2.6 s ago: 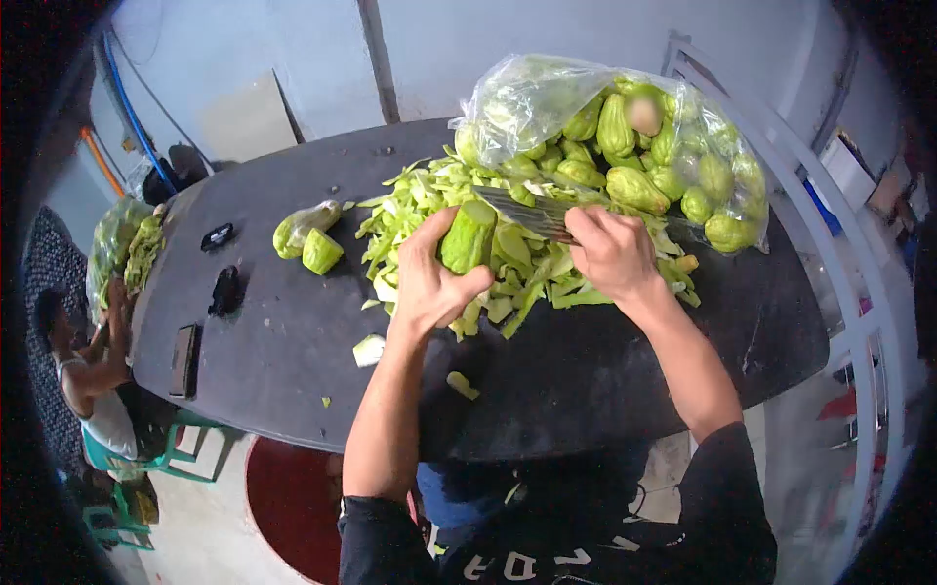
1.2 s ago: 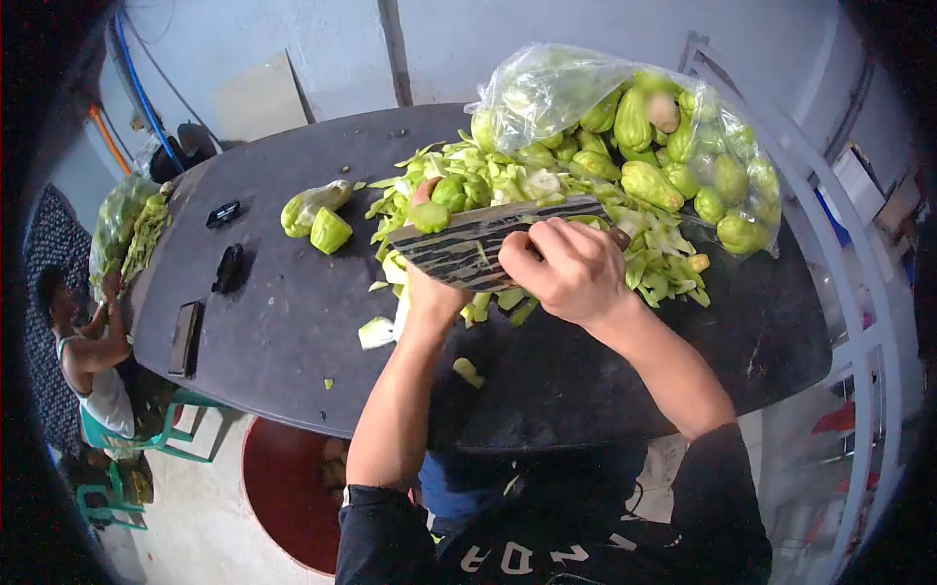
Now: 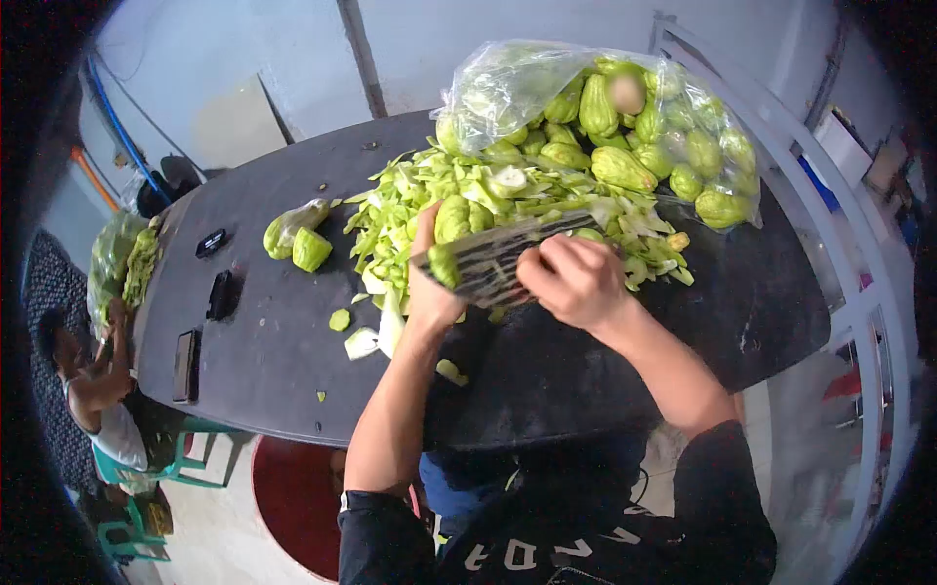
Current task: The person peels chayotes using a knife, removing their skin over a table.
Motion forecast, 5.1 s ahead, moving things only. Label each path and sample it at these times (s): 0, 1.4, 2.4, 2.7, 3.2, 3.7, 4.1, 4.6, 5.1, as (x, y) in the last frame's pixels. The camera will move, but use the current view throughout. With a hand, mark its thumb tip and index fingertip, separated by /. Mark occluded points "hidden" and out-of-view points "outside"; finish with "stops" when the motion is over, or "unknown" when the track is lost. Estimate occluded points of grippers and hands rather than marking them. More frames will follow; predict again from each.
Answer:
green chayote: (461, 225) (433, 255) (427, 248) (431, 250) (454, 257) (424, 243) (436, 242) (421, 249) (437, 255)
striped cleaver knife: (505, 257) (503, 264) (503, 260) (509, 260) (507, 238) (528, 209) (481, 273) (495, 259) (502, 243)
left hand: (489, 248)/(451, 201) (396, 226)/(447, 214) (395, 225)/(439, 210) (404, 221)/(444, 204) (422, 223)/(462, 213) (385, 222)/(428, 200) (397, 228)/(437, 216) (386, 226)/(427, 203) (397, 222)/(440, 200)
right hand: (536, 266)/(538, 263) (523, 273)/(524, 269) (529, 269)/(528, 267) (537, 267)/(533, 266) (547, 247)/(541, 241) (569, 233)/(564, 228) (515, 279)/(518, 275) (527, 267)/(529, 266) (536, 254)/(534, 251)

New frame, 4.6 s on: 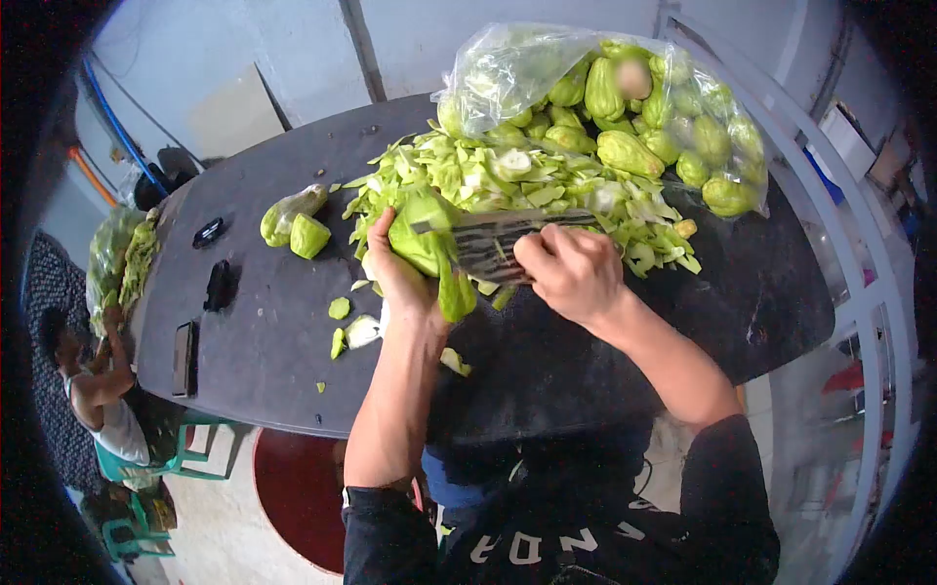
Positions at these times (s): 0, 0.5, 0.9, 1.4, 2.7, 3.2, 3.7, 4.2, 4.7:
green chayote: (423, 234) (441, 240) (456, 229) (444, 217) (442, 212) (454, 236) (441, 230) (441, 219) (443, 216)
striped cleaver knife: (501, 244) (508, 228) (535, 194) (494, 246) (489, 247) (517, 213) (515, 216) (505, 235) (493, 255)
left hand: (386, 211)/(430, 186) (398, 206)/(443, 183) (417, 207)/(462, 187) (407, 208)/(462, 200) (402, 209)/(456, 194) (407, 208)/(447, 189) (404, 205)/(437, 188) (396, 204)/(460, 205) (396, 204)/(456, 204)
right hand: (534, 253)/(537, 252) (544, 239)/(542, 236) (566, 215)/(560, 205) (530, 257)/(533, 254) (527, 258)/(530, 257) (548, 238)/(547, 230) (552, 232)/(555, 225) unknown

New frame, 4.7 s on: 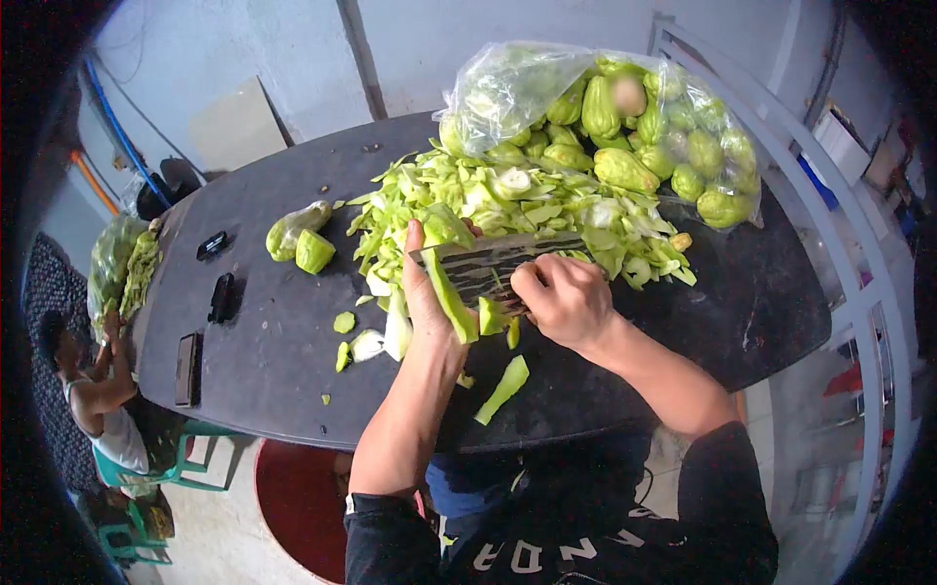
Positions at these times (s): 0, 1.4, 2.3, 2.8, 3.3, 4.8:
green chayote: (447, 234) (463, 256) (433, 252) (459, 268) (454, 268) (430, 247)
striped cleaver knife: (495, 271) (513, 227) (494, 275) (511, 240) (509, 241) (497, 270)
left hand: (403, 222)/(459, 222) (428, 224)/(461, 206) (397, 232)/(439, 221) (412, 233)/(460, 203) (412, 235)/(457, 203) (395, 236)/(442, 211)
right hand: (525, 283)/(529, 278) (546, 251)/(542, 241) (519, 286)/(523, 284) (544, 257)/(546, 255) (541, 258)/(540, 252) (535, 281)/(539, 279)

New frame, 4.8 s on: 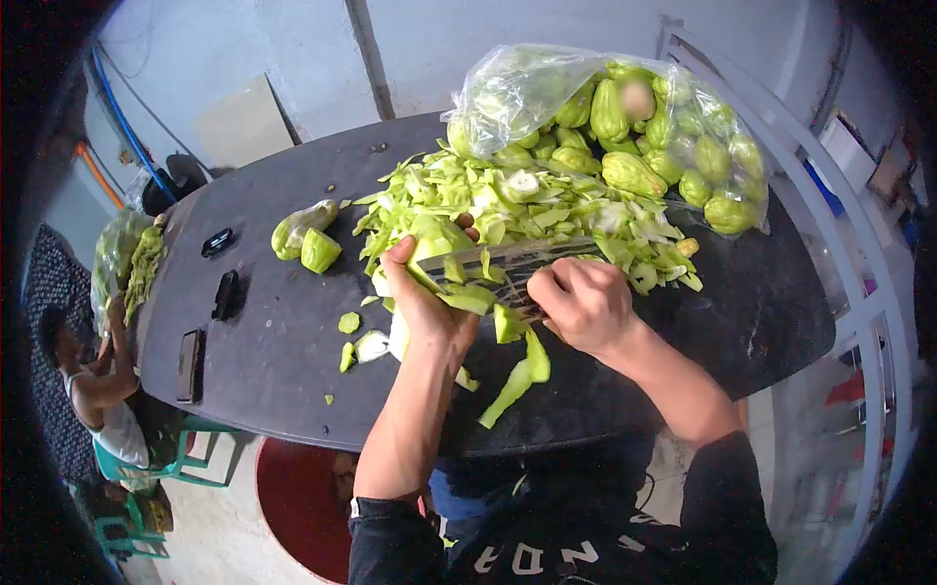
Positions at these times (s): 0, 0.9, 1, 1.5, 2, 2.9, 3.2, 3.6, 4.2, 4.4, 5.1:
green chayote: (438, 249) (472, 252) (455, 251) (446, 246) (444, 251) (477, 263) (450, 255) (474, 260) (453, 244) stops
striped cleaver knife: (505, 273) (529, 214) (523, 216) (492, 270) (505, 256) (524, 235) (516, 263) (522, 232) (529, 244) (520, 256) (521, 250)
left hand: (403, 238)/(451, 213) (439, 241)/(483, 214) (422, 232)/(461, 214) (405, 232)/(457, 222) (406, 228)/(454, 216) (443, 229)/(474, 213) (421, 229)/(460, 213) (442, 229)/(472, 212) (411, 229)/(454, 209) (413, 229)/(465, 218) (413, 221)/(445, 206)
right hand: (543, 285)/(547, 284) (564, 241)/(558, 216) (562, 247)/(558, 223) (531, 284)/(533, 281) (541, 271)/(541, 271) (564, 256)/(565, 248) (554, 275)/(554, 274) (563, 251)/(560, 242) (555, 262)/(558, 263) (543, 278)/(546, 276) (552, 269)/(552, 269)

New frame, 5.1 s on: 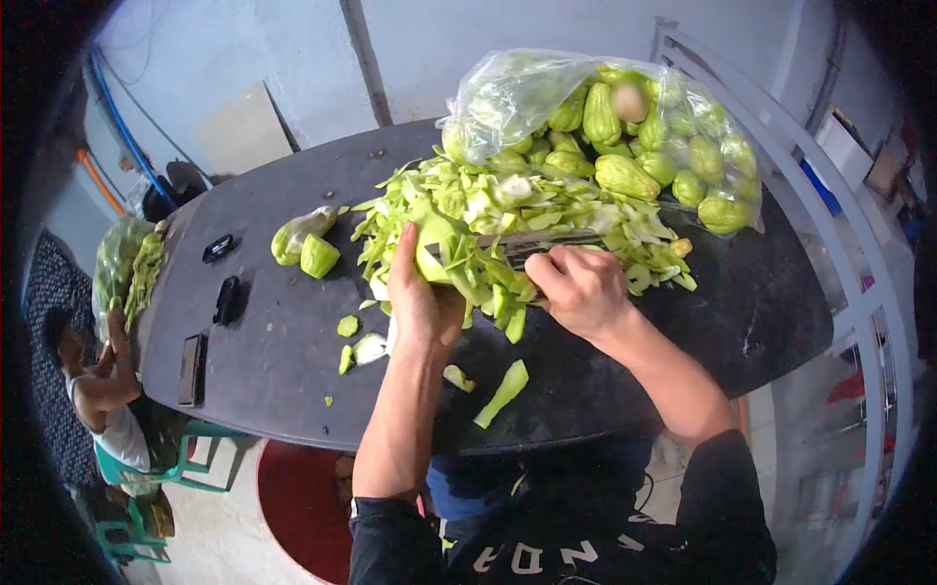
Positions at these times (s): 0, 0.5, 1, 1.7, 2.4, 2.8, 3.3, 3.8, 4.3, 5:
green chayote: (441, 249) (456, 263) (448, 248) (441, 245) (476, 261) (427, 250) (442, 259) (457, 266) (458, 251) (443, 255)
striped cleaver knife: (512, 252) (521, 244) (543, 224) (504, 260) (524, 223) (512, 250) (507, 248) (519, 240) (533, 222) (499, 263)
left hand: (407, 225)/(439, 210) (428, 225)/(462, 215) (410, 224)/(449, 215) (412, 226)/(456, 218) (444, 228)/(478, 219) (390, 230)/(422, 219) (408, 227)/(442, 215) (420, 225)/(454, 214) (420, 226)/(457, 214) (410, 229)/(443, 212)
right hand: (543, 270)/(542, 270) (549, 262)/(547, 256) (572, 241)/(569, 228) (535, 274)/(536, 272) (556, 245)/(553, 235) (545, 269)/(544, 265) (538, 271)/(538, 269) (546, 262)/(544, 256) (561, 248)/(563, 236) (531, 281)/(532, 278)

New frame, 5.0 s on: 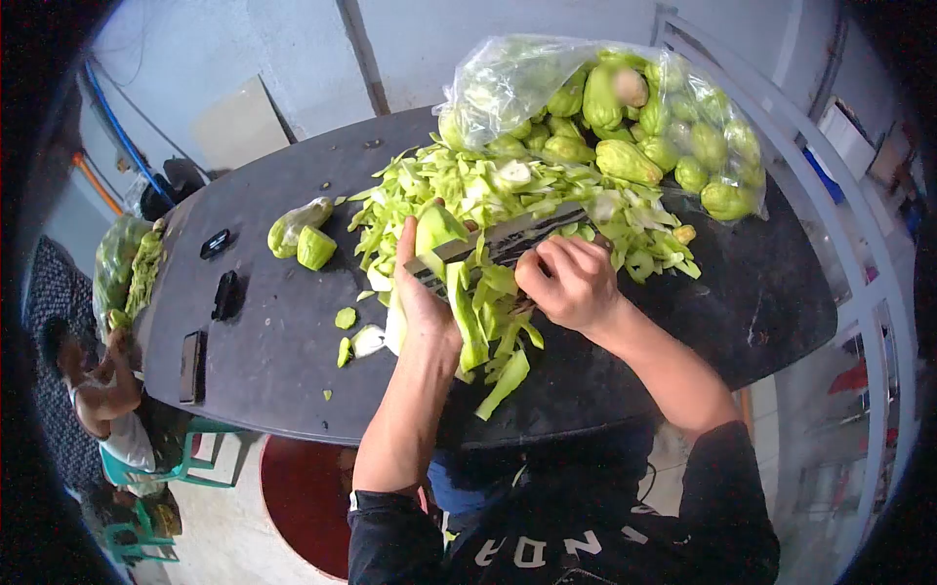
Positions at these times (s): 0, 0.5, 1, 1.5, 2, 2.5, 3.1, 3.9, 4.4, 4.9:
green chayote: (439, 244) (438, 244) (463, 250) (439, 238) (450, 245) (457, 239) (516, 220) (475, 268) (478, 254) (482, 144)
striped cleaver knife: (498, 252) (507, 242) (520, 217) (505, 245) (516, 243) (553, 186) (580, 173) (593, 160) (584, 157) (545, 153)
left hand: (405, 218)/(439, 200) (404, 215)/(440, 187) (424, 213)/(469, 191) (401, 214)/(449, 196) (423, 216)/(471, 191) (453, 222)/(454, 201) (525, 251)/(553, 190) (475, 237)/(474, 230) (492, 260)/(475, 223) (456, 105)/(481, 103)
right hand: (531, 269)/(532, 266) (537, 262)/(539, 262) (550, 238)/(549, 230) (541, 262)/(546, 260) (552, 256)/(553, 252) (585, 216)/(585, 194) (608, 204)/(606, 188) (630, 197)/(630, 184) (600, 202)/(616, 186) (567, 190)/(583, 185)

